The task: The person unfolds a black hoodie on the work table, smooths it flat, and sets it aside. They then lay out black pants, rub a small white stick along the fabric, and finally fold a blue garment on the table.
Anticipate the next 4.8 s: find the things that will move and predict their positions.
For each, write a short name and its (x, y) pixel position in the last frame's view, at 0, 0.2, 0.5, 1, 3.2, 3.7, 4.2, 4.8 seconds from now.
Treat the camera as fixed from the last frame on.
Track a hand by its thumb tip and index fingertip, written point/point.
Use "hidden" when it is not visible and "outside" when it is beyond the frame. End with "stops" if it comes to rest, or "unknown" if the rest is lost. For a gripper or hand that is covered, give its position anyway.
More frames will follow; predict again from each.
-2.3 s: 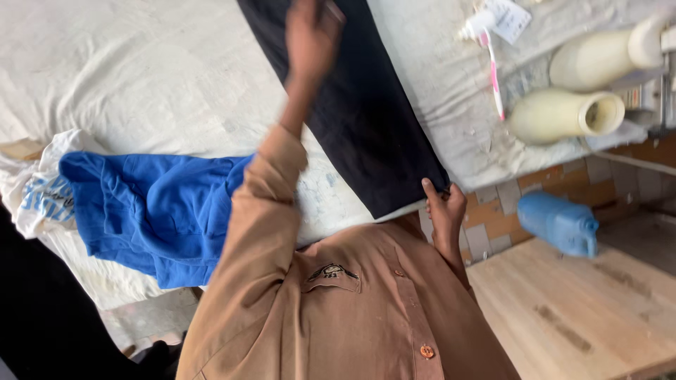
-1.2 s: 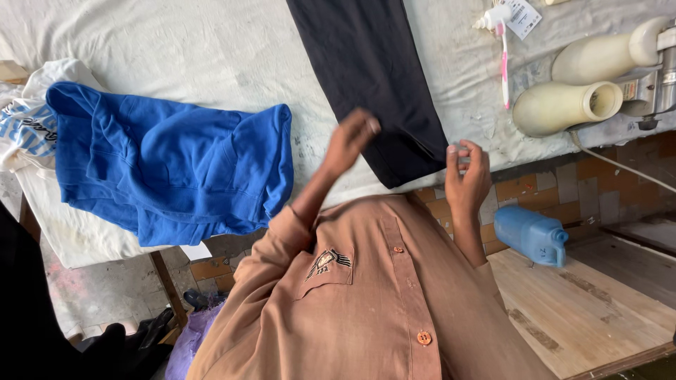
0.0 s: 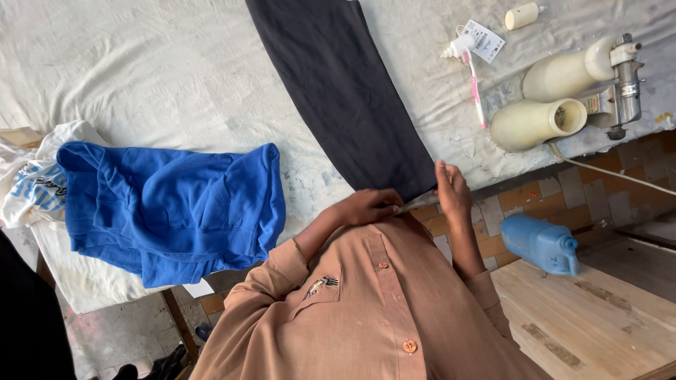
black pants: (343, 95) (339, 94) (351, 90) (379, 106) hidden hidden hidden hidden
blue hoodie: (174, 213) (174, 213) (174, 213) (174, 213) (174, 213) (174, 213) (198, 196) (215, 203)
left hand: (398, 210)/(400, 205) (384, 187)/(387, 179) (388, 113)/(392, 86) (387, 130)/(412, 141) unknown
right hand: (435, 166)/(438, 172) (420, 172)/(424, 174) (454, 190)/(440, 174) (496, 87)/(473, 76) unknown

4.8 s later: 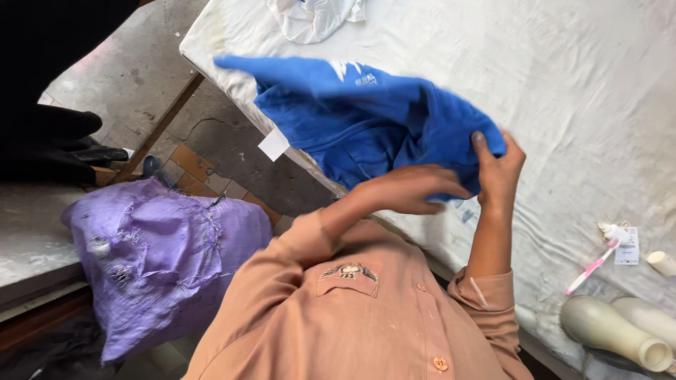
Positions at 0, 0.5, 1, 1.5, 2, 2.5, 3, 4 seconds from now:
blue hoodie: (370, 121) (342, 153) (505, 152) (496, 164) (492, 182) (492, 195) (520, 164) (513, 164)
left hand: (436, 201)/(458, 186) (338, 102)/(326, 69) (550, 114)/(587, 98) (457, 103)/(478, 69) (413, 222)/(400, 221) (391, 216)/(373, 212) (444, 153)/(443, 125) (490, 85)/(497, 29)
right hand: (481, 134)/(501, 123) (483, 251)/(496, 247) (535, 262)/(521, 246) (490, 228)/(529, 229) (540, 312)/(526, 295) (522, 304)/(549, 310) (555, 229)/(581, 227) outside

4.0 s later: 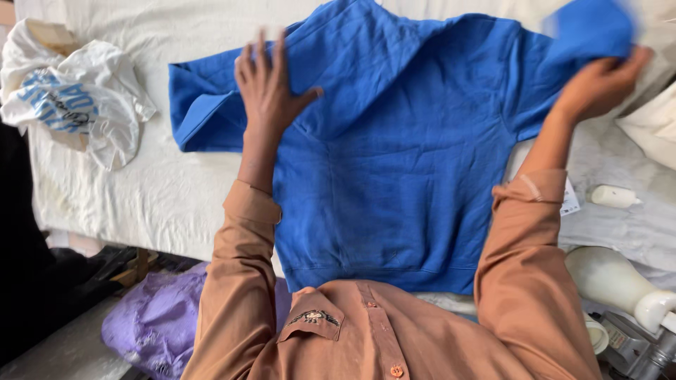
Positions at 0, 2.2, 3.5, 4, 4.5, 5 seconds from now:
blue hoodie: (391, 158) (382, 134) (383, 138) (371, 136) (375, 157) (378, 174)
left hand: (317, 92)/(278, 37) (245, 61)/(222, 34) (370, 180)/(374, 175) (337, 235)/(339, 218) (331, 269)/(332, 260) (328, 258)/(323, 253)
right hand: (597, 48)/(621, 33) (522, 71)/(565, 48) outside (433, 169)/(437, 159) (346, 264)/(347, 256) (339, 269)/(338, 259)

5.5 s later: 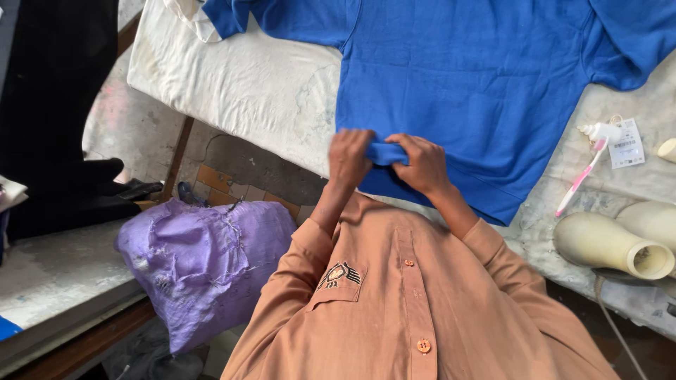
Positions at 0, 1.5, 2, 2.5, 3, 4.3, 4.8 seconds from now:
blue hoodie: (454, 90) outside (475, 76) (478, 67) (463, 68) (527, 77) (528, 90)
open cream plastic bottle: (610, 245) (610, 245) (610, 245) (610, 245) (610, 245) (512, 212) (508, 202)
left hand: (367, 152)/(371, 132) outside (406, 158)/(423, 145) (418, 185)/(421, 177) (442, 106)/(449, 97) (563, 86)/(577, 76) (515, 93)/(531, 85)

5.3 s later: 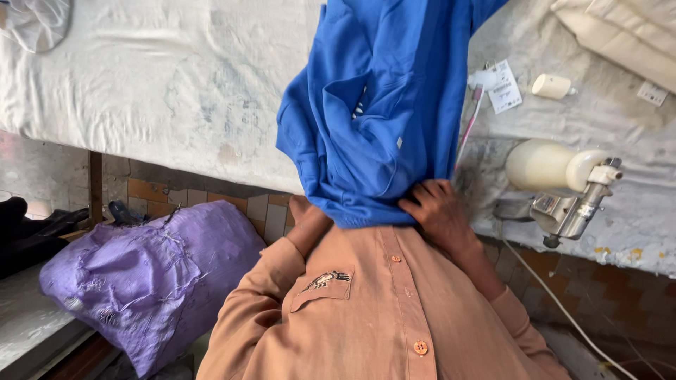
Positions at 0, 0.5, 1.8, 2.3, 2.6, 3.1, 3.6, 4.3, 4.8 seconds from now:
blue hoodie: (380, 106) (378, 110) (377, 119) (371, 120) (369, 109) (369, 103) (367, 103) (376, 89) (376, 91)
small white sticker: (399, 142) (399, 142) (399, 142) (399, 142) (384, 165) (389, 163) (404, 159) stops
left hand: (354, 176)/(369, 171) (367, 205)/(351, 156) (379, 208)/(384, 144) (410, 192)/(391, 136) (410, 189)/(392, 130) (412, 193)/(395, 130) (418, 187)/(404, 148) (406, 185)/(407, 150) (401, 194)/(413, 150)
right hand: (413, 209)/(402, 201) (412, 220)/(442, 168) (368, 186)/(400, 145) (416, 170)/(415, 148) (399, 158)/(399, 152) (397, 158)/(405, 157) (413, 155)/(417, 152) (403, 157)/(411, 164) (409, 166)/(417, 156)

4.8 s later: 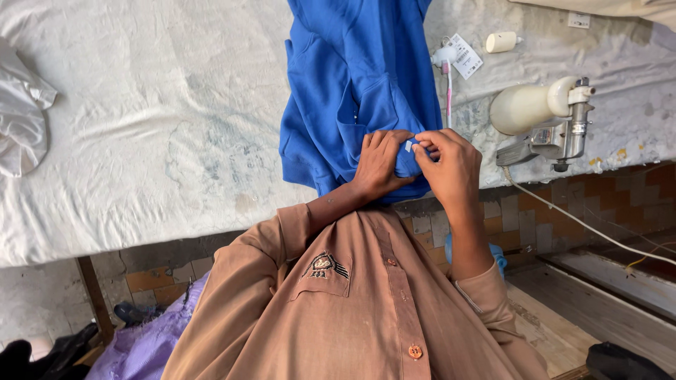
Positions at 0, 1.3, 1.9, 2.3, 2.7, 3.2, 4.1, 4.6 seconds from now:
blue hoodie: (359, 95) (357, 90) (356, 91) (355, 91) (363, 91) (376, 77) (367, 82) (362, 85)
left hand: (411, 177)/(409, 135) (412, 177)/(409, 133) (410, 176)/(405, 134) (407, 182)/(411, 133) (404, 146)/(401, 141) (399, 143)/(393, 139) (386, 142)/(395, 132) (392, 139)/(394, 134)
right hand: (416, 148)/(419, 137) (411, 142)/(413, 137) (406, 152)/(412, 140) (421, 152)/(421, 136) (416, 156)/(417, 135) (414, 155)/(415, 140) (401, 145)/(400, 135) (412, 157)/(412, 143)

